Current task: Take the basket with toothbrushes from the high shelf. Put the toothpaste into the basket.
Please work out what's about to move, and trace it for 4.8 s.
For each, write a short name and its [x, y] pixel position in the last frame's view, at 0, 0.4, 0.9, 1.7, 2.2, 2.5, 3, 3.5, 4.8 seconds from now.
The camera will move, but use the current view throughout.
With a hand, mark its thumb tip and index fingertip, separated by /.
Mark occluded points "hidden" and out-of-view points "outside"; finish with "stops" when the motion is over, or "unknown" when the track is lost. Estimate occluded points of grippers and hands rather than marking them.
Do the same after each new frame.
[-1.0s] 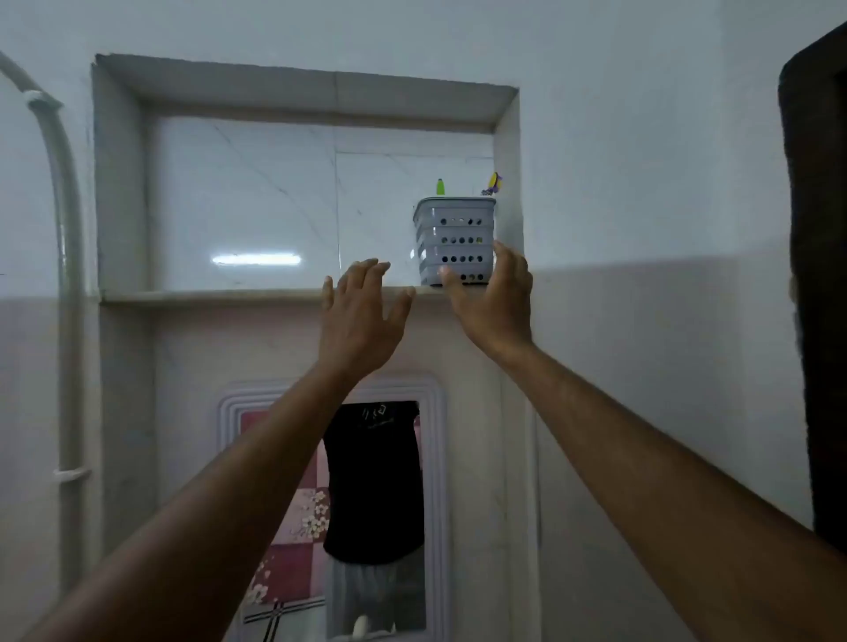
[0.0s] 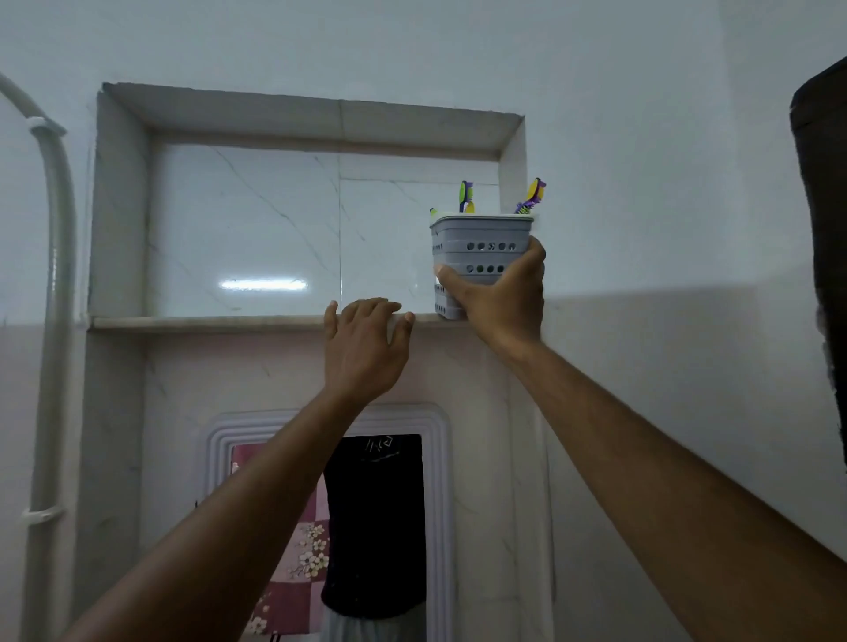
gray basket with toothbrushes: [482, 262] [497, 307] [503, 538] outside outside outside outside outside outside
left hand: [405, 314]/[397, 308] [407, 326]/[395, 310] [397, 550]/[382, 510] outside outside outside outside outside outside
right hand: [439, 267]/[520, 240] [443, 305]/[543, 264] [458, 553]/[548, 487] outside outside outside outside outside outside

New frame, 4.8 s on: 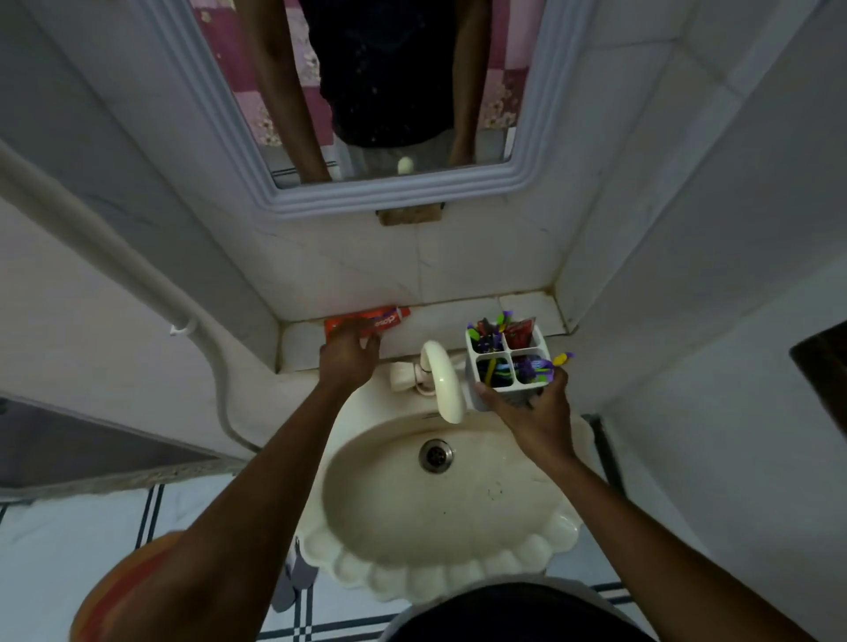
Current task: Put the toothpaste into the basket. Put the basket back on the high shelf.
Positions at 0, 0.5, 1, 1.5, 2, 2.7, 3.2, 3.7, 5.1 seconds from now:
gray basket with toothbrushes: [508, 361] [503, 358] [503, 358] [505, 359] [506, 352] [555, 311] outside hidden hidden
dark red toothpaste tube: [520, 334] [514, 330] [513, 331] [509, 328] [511, 323] [569, 257] outside hidden hidden
orange-red toothpaste tube: [367, 320] [375, 326] [426, 310] [480, 355] [490, 360] [538, 281] outside hidden hidden
left hand: [377, 337]/[371, 328] [368, 344]/[358, 322] [413, 319]/[414, 303] [467, 338]/[477, 328] [470, 320]/[462, 319] [470, 304]/[449, 277] [665, 11]/outside unknown
right hand: [481, 390]/[531, 364] [478, 388]/[528, 357] [472, 385]/[527, 355] [470, 392]/[533, 346] [471, 385]/[537, 337] [514, 325]/[594, 276] outside unknown

